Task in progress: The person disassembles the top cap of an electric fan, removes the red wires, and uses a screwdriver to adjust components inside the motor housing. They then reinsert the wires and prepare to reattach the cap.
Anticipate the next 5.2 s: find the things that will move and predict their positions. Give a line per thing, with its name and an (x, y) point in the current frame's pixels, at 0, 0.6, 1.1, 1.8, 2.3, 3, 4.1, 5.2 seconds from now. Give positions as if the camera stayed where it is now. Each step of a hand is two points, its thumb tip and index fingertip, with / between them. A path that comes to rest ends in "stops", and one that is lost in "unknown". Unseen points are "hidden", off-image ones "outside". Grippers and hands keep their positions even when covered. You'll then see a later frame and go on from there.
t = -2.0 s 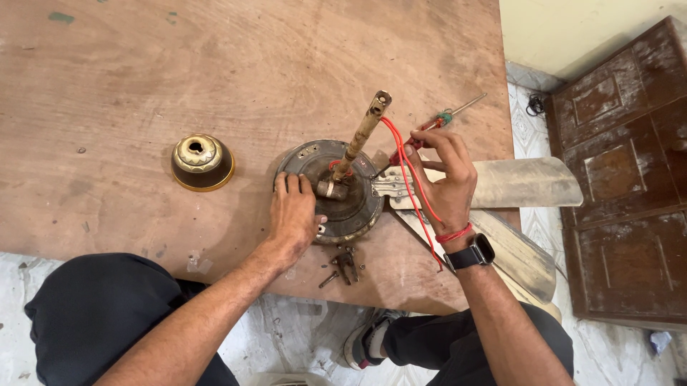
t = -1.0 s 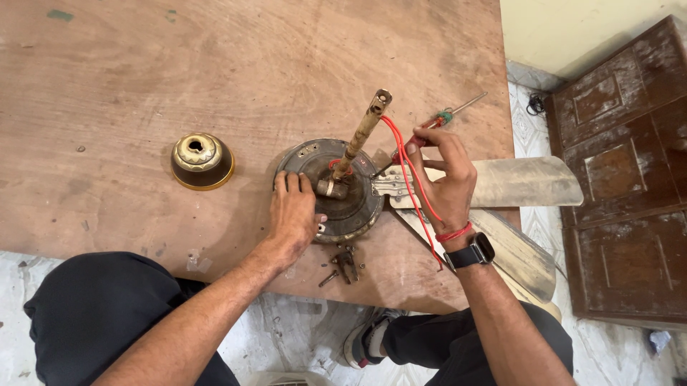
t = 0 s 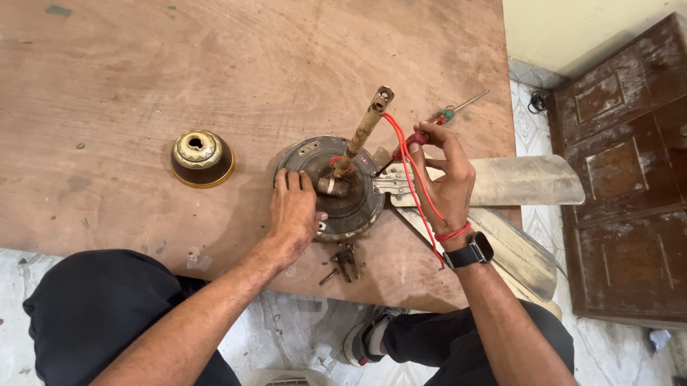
red-handled screwdriver with black shaft: (401, 151) (400, 148) hidden hidden hidden (427, 187) (411, 170) (404, 171)
right hand: (414, 143)/(423, 123) (406, 160)/(399, 150) (382, 181)/(383, 173) (376, 257)/(369, 248) (370, 261)/(362, 249) (419, 195)/(414, 181) (418, 158)/(426, 149) (413, 169)/(407, 147)

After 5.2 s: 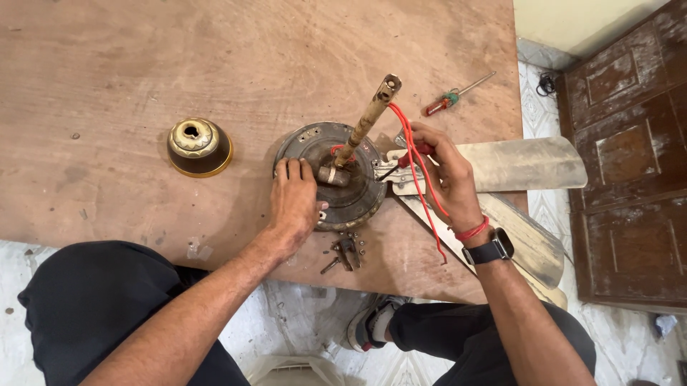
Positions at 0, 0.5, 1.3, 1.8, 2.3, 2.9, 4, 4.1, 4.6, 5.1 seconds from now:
right hand: (416, 158)/(411, 134) (421, 155)/(422, 128) (416, 156)/(419, 126) (411, 160)/(419, 138) (423, 167)/(429, 138) stops

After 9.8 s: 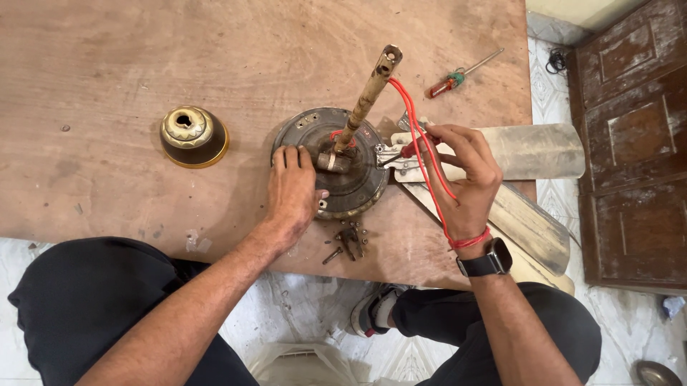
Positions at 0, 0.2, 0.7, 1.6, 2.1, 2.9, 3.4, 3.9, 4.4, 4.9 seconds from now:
left hand: (325, 197)/(301, 149) (325, 197)/(301, 149) (326, 198)/(301, 149) (326, 196)/(302, 147) (346, 194)/(353, 175) (375, 218)/(375, 148) stops
right hand: (425, 147)/(432, 122) (428, 143)/(435, 120) (429, 144)/(437, 119) (427, 143)/(436, 118) (430, 138)/(437, 115) (426, 141)/(437, 119) (428, 136)/(439, 115) (433, 133)/(441, 115) (435, 133)/(443, 117) (438, 132)/(444, 117)

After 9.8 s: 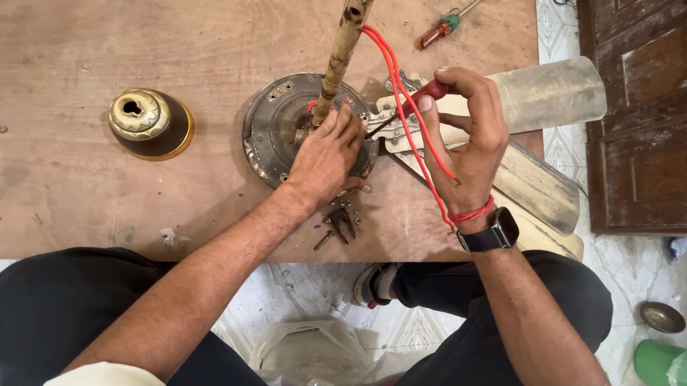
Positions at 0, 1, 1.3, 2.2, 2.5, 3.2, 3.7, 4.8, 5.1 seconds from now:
red-handled screwdriver with black shaft: (409, 106) (446, 111) (427, 122) (388, 144) (387, 143) (388, 139) (397, 162) (374, 203) (394, 182)
dusty cream fan blade: (503, 101) (527, 98) (490, 106) (488, 104) (488, 105) (487, 103) (487, 105) (490, 104) (483, 110)
right hand: (429, 96)/(440, 75) (462, 95)/(453, 81) (392, 134)/(387, 111) (371, 145)/(374, 131) (370, 144)/(375, 132) (369, 143)/(378, 132) (381, 178)/(379, 168) (369, 218)/(365, 206) (382, 192)/(384, 169)

